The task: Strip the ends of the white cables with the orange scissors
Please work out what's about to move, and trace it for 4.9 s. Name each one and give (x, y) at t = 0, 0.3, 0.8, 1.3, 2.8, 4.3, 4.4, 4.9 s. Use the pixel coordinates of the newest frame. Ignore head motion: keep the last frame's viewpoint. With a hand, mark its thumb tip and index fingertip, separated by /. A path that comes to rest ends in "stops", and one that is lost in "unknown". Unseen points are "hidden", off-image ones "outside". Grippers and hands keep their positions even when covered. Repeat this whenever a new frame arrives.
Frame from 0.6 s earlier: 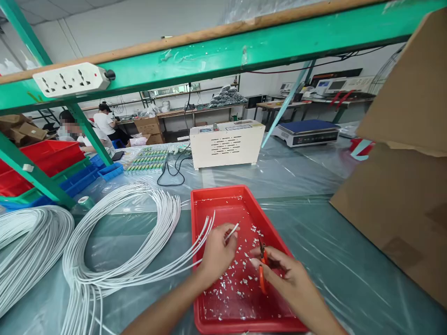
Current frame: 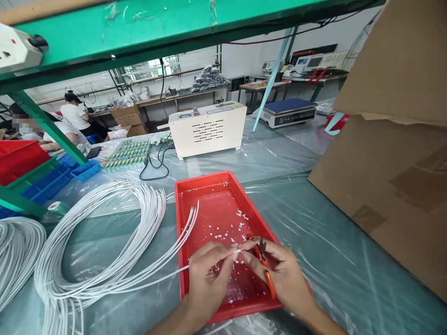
white cable: (164, 277) (164, 290) hidden hidden (138, 311) stops
left hand: (235, 256)/(244, 255) (245, 278)/(254, 277) unknown
right hand: (245, 255)/(240, 251) (250, 250)/(248, 250) (248, 253)/(247, 253) (246, 255)/(244, 253) (245, 257)/(268, 271) (243, 260)/(269, 276) (244, 261)/(269, 276) (237, 261)/(265, 272)

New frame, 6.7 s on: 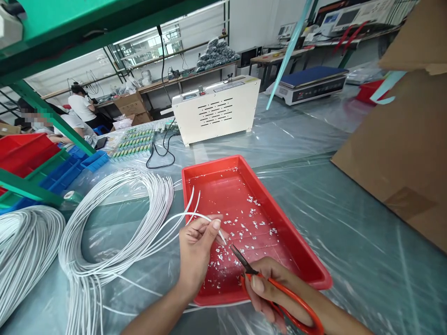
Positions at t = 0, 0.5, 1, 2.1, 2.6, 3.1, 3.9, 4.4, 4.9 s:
white cable: (185, 214) (184, 216) (183, 217) (183, 219) stops
left hand: (219, 220)/(225, 221) (218, 222)/(225, 221) (218, 222)/(225, 218) (219, 223)/(227, 224) (220, 224)/(228, 231) (219, 224)/(225, 237) (220, 225)/(230, 236) (221, 224)/(227, 218) (224, 226)/(229, 223)

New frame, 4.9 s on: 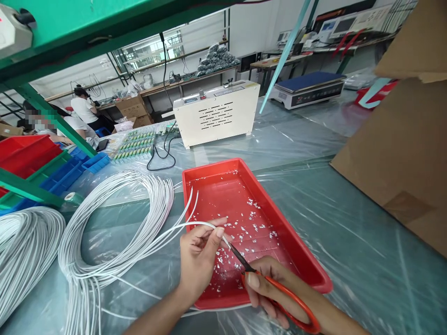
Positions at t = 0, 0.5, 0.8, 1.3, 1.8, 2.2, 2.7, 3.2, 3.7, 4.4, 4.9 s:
orange-handled scissors: (267, 284) (269, 288) (270, 277) (263, 274) (262, 274) (260, 276) (274, 276) (279, 263) (282, 261) (278, 260) (272, 279)
white cable: (185, 223) (186, 222) (188, 224) (190, 235) (190, 236) (189, 239) (190, 243) (193, 251) (179, 270) (170, 291) (173, 280)
left hand: (224, 228)/(229, 225) (224, 226)/(232, 224) (229, 229)/(236, 234) (236, 237)/(245, 246) (236, 239)/(242, 256) (238, 242)/(246, 251) (241, 253)/(251, 254) (239, 256)/(250, 264) (254, 259)/(262, 265) (249, 258)/(257, 270) (237, 252)/(243, 247)
right hand: (241, 273)/(253, 307) (240, 278)/(259, 288) (249, 256)/(255, 270) (254, 267)/(249, 271) (259, 268)/(249, 271) (257, 271)/(250, 279) (250, 275)/(256, 282) (252, 261)/(256, 266) (257, 259)/(261, 265) (252, 262)/(255, 264) (243, 276)/(251, 281)

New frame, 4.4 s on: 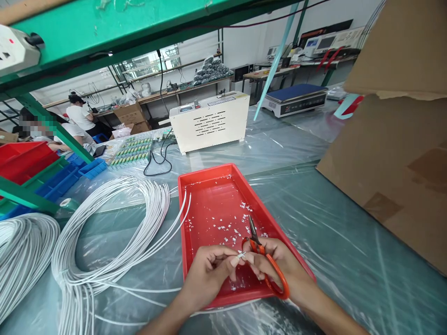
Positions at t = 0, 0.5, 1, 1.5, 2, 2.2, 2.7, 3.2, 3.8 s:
orange-handled scissors: (264, 258) (259, 276) (259, 248) (266, 260) (264, 261) (265, 259) (262, 262) (267, 261) (269, 259)
white cable: (164, 290) (167, 280) (167, 283) (168, 286) (168, 283) (167, 285) (166, 291) (167, 294) (168, 289)
left hand: (238, 257)/(246, 268) (228, 251)/(233, 247) (233, 246)/(242, 254) (237, 253)/(242, 270) (240, 254)/(252, 264) (239, 252)/(252, 260) (239, 254)/(247, 262) (239, 257)/(246, 265) (239, 256)/(248, 273)
right hand: (241, 260)/(244, 262) (233, 274)/(241, 279) (250, 245)/(260, 254) (239, 253)/(239, 254) (240, 254)/(243, 259) (246, 249)/(246, 257) (239, 252)/(242, 261) (241, 258)/(244, 261) (242, 258)/(242, 257)

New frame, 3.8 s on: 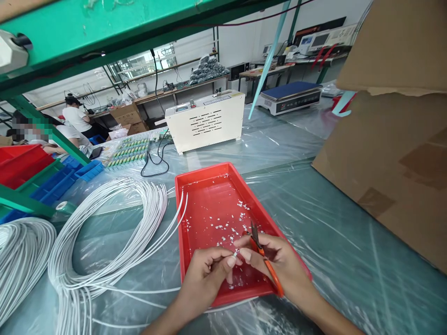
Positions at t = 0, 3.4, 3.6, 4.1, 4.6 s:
orange-handled scissors: (265, 258) (238, 293) (238, 293) (254, 282) (248, 277)
white cable: (164, 291) (172, 225) (172, 225) (174, 226) (179, 247)
left hand: (235, 256)/(244, 272) (202, 242)/(209, 254) (200, 242)/(209, 253) (205, 246)/(212, 256) (213, 261)/(221, 262)
right hand: (238, 258)/(238, 256) (231, 291)/(236, 324) (229, 299)/(233, 319) (227, 279)/(243, 292) (229, 276)/(230, 274)

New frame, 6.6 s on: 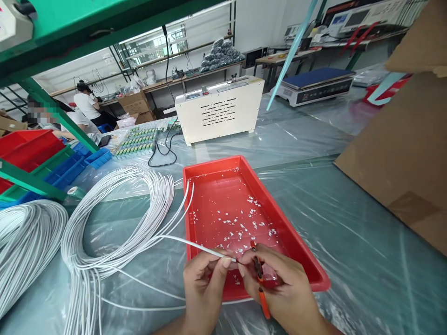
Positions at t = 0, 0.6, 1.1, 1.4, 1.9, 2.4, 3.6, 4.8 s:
orange-handled scissors: (259, 277) (257, 278) (255, 283) (262, 279) (263, 270) (255, 277) (265, 255) (258, 269)
white cable: (190, 243) (187, 257) (189, 251) (190, 231) (190, 229) (190, 239) (191, 225) (191, 229)
left hand: (229, 258)/(234, 260) (231, 267)/(237, 262) (234, 264)/(237, 268) (230, 251)/(234, 261) (231, 251)/(232, 260) (232, 257)/(235, 267) (228, 246)/(229, 259) (230, 246)/(227, 263)
right hand: (244, 265)/(245, 274) (251, 273)/(249, 283) (254, 283)/(246, 288) (255, 275)/(250, 280) (254, 261)/(247, 262) (251, 271)/(243, 276) (258, 246)/(263, 259) (253, 264)/(237, 260)

